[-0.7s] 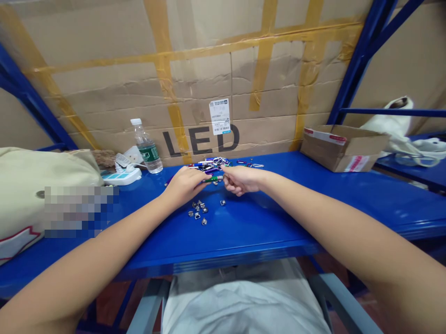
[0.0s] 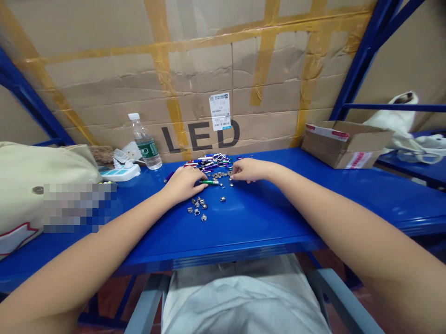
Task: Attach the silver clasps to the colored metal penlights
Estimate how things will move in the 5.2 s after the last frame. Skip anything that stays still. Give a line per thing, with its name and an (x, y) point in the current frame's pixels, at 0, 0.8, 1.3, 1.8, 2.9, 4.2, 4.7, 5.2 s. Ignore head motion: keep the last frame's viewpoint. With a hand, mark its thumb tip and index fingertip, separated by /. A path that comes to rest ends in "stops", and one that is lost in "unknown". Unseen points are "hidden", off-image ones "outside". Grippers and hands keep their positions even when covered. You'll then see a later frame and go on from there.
small silver button battery: (231, 176) (217, 179) (214, 178) (209, 181) hidden hidden hidden hidden
small silver button battery: (222, 186) (222, 186) (222, 186) (222, 186) (223, 188) (223, 184) (211, 181) (211, 181)
right hand: (231, 179)/(236, 179) (221, 184)/(219, 185) (217, 178)/(217, 177) (213, 181)/(210, 183) (225, 189)/(222, 190) (229, 186)/(226, 188) (215, 181)/(212, 182) (215, 182)/(211, 183)

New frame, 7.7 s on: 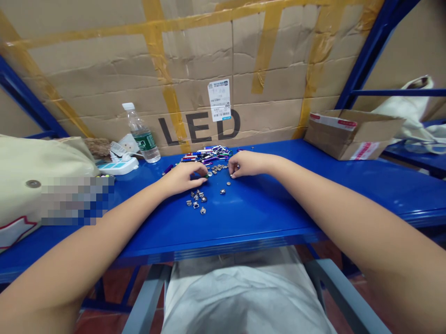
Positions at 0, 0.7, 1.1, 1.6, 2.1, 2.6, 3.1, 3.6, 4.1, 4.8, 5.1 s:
silver clasp cap: (222, 191) (222, 191) (222, 191) (222, 191) (222, 191) (222, 191) (222, 183) (210, 166) (214, 167) (216, 162) (215, 163)
small silver button battery: (229, 183) (229, 183) (228, 183) (220, 171) (214, 170) hidden hidden hidden hidden hidden hidden
left hand: (206, 180)/(207, 176) (206, 180)/(207, 176) (206, 180)/(207, 176) (207, 180)/(208, 176) (209, 180)/(210, 176) (209, 179)/(209, 174) (209, 180)/(208, 176) (209, 180)/(208, 177) (209, 179)/(208, 176) (207, 171)/(211, 165) (210, 174)/(213, 176)
right hand: (235, 177)/(233, 176) (234, 182)/(230, 180) (232, 185)/(226, 183) (224, 175)/(221, 173) (218, 172)/(213, 169) (220, 175)/(216, 167) (227, 184)/(221, 187) (212, 165)/(209, 166) (216, 166)/(217, 167) (215, 159)/(221, 166) (214, 160)/(218, 166)

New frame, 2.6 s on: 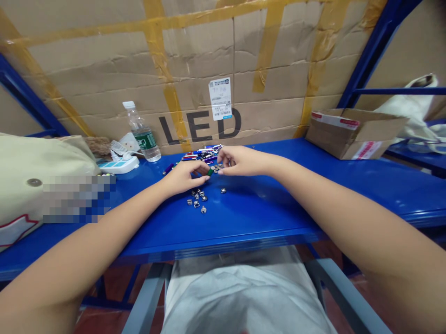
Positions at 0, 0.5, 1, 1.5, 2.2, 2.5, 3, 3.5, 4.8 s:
green metal penlight: (210, 173) (210, 174) (210, 172) (210, 172) (209, 165) (212, 168) (210, 163) (210, 166) (215, 162)
silver clasp cap: (223, 189) (223, 183) (210, 165) (215, 166) (217, 161) (216, 162) (215, 164) (219, 162) hidden
left hand: (209, 178)/(210, 173) (210, 179)/(209, 175) (210, 179)/(208, 177) (209, 178)/(208, 175) (207, 170)/(212, 164) (211, 173)/(214, 175) (207, 165)/(211, 165) (211, 170)/(214, 165) (213, 163)/(216, 166)
right hand: (220, 174)/(217, 166) (227, 183)/(222, 186) (213, 164)/(210, 165) (217, 165)/(218, 166) (216, 158)/(222, 166) (215, 159)/(219, 165) (215, 161)/(221, 165) (219, 157)/(222, 166) unknown

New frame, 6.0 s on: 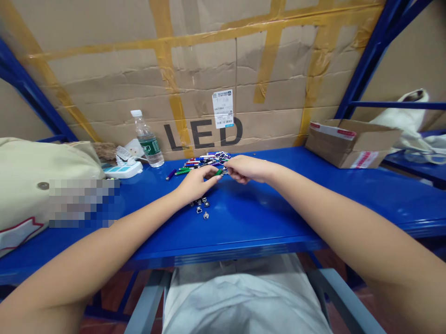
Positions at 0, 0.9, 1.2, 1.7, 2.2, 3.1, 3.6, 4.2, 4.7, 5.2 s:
right hand: (225, 166)/(230, 173) (226, 167)/(227, 168) (225, 168)/(227, 170) (221, 170)/(222, 171) (224, 169)/(223, 170) (225, 169)/(224, 174) (219, 173)/(223, 175) (216, 170)/(225, 173) (217, 166)/(224, 173) (217, 166)/(220, 174)

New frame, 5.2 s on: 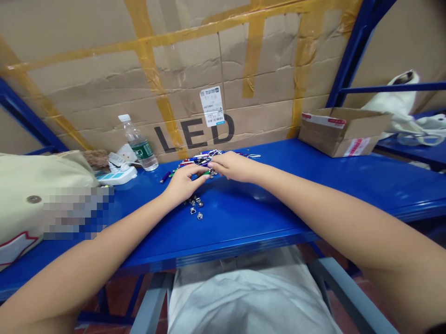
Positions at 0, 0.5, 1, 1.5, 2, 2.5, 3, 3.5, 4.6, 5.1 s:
left hand: (209, 175)/(212, 172) (210, 176)/(211, 173) (207, 177)/(210, 174) (207, 172)/(208, 169) (207, 176)/(209, 172) (206, 173)/(206, 167) (201, 170)/(201, 165) (193, 166)/(191, 162) (186, 170)/(187, 167) (189, 174)/(191, 171)
right hand: (208, 166)/(213, 173) (217, 170)/(215, 172) (210, 173)/(216, 181) (208, 164)/(213, 172) (211, 172)/(215, 179) (215, 166)/(223, 172) (231, 159)/(232, 164) (244, 165)/(244, 165) (250, 166)/(246, 165) (246, 170)/(243, 170)

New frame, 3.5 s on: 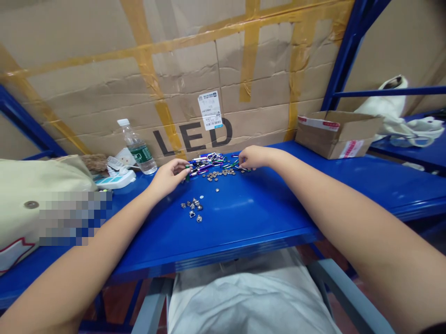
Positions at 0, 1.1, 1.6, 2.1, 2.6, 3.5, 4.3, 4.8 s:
dark metal penlight: (187, 173) (183, 173) (185, 173) (190, 175) (196, 174) (200, 176) stops
small silver button battery: hidden hidden (240, 171) (235, 173) (214, 173) (202, 175) hidden hidden
left hand: (192, 169)/(189, 165) (184, 174)/(185, 170) (188, 177)/(189, 174) (195, 179)/(197, 174) (200, 181)/(201, 168) (204, 182)/(206, 168) (201, 181)/(204, 171) (201, 182)/(205, 173)
right hand: (243, 168)/(242, 168) (248, 169)/(244, 167) (245, 173)/(241, 173) (239, 176)/(237, 176) (219, 176)/(217, 174) (205, 178)/(201, 176) (219, 192)/(219, 192) (220, 191)/(217, 190)

